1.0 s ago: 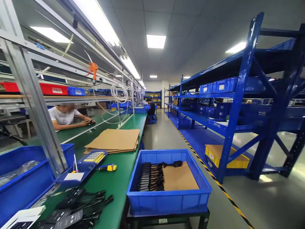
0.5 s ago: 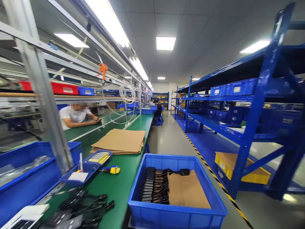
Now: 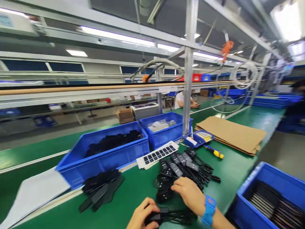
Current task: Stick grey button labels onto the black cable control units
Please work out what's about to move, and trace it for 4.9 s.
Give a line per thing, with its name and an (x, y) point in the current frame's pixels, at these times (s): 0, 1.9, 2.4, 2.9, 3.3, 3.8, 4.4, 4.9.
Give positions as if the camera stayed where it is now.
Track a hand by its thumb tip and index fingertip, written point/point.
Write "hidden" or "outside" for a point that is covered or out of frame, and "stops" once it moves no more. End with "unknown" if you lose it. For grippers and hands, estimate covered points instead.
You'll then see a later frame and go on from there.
bunch of black cable control units: (161, 216) (157, 212) (153, 201) (150, 190) (159, 193) (165, 209) (154, 215) (147, 224)
left hand: (159, 226)/(159, 215) outside/(157, 198) unknown
right hand: (178, 191)/(172, 194) (178, 201)/(171, 200) unknown

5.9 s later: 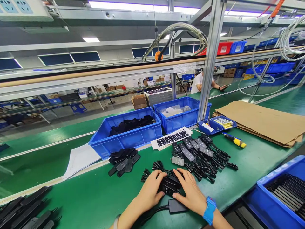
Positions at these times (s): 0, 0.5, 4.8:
bunch of black cable control units: (170, 185) (175, 191) hidden
left hand: (160, 193)/(167, 177) (175, 219)/(173, 198) unknown

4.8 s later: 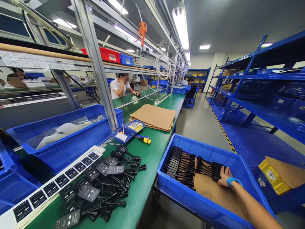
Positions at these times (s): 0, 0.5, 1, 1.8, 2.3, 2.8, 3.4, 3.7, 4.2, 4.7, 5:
bunch of black cable control units: (81, 200) (81, 200) (81, 200) outside outside outside outside outside outside outside outside

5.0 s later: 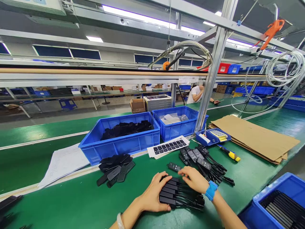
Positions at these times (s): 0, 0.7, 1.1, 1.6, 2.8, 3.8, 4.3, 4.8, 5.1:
bunch of black cable control units: (169, 192) (168, 192) (171, 176) (165, 172) (167, 195) outside outside outside hidden
left hand: (170, 214)/(171, 177) (162, 211)/(166, 171) (171, 186)/(169, 171) (160, 165)/(165, 165) (156, 176)/(160, 168) unknown
right hand: (184, 178)/(178, 173) (174, 215)/(171, 174) (172, 191)/(175, 164) (180, 178)/(180, 164) (170, 213)/(167, 172) outside outside (293, 228)/(286, 216) (194, 163)/(197, 149)

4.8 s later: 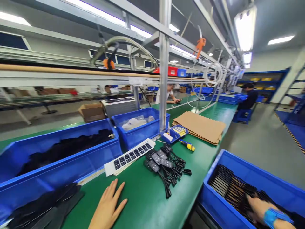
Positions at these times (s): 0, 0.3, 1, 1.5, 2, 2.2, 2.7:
bunch of black cable control units: (156, 162) (156, 161) (146, 192) (141, 206) (141, 205) (140, 209) (139, 206)
left hand: (125, 199)/(124, 183) (124, 201)/(124, 184) (137, 211)/(140, 194) (134, 224)/(140, 213) (135, 221)/(138, 204) (136, 222)/(138, 201) (139, 225)/(137, 192)
right hand: (230, 193)/(226, 184) (158, 167)/(162, 151) (157, 188)/(155, 181) (148, 200)/(148, 194) (156, 192)/(154, 192) (151, 198)/(151, 200) (148, 193)/(144, 194)

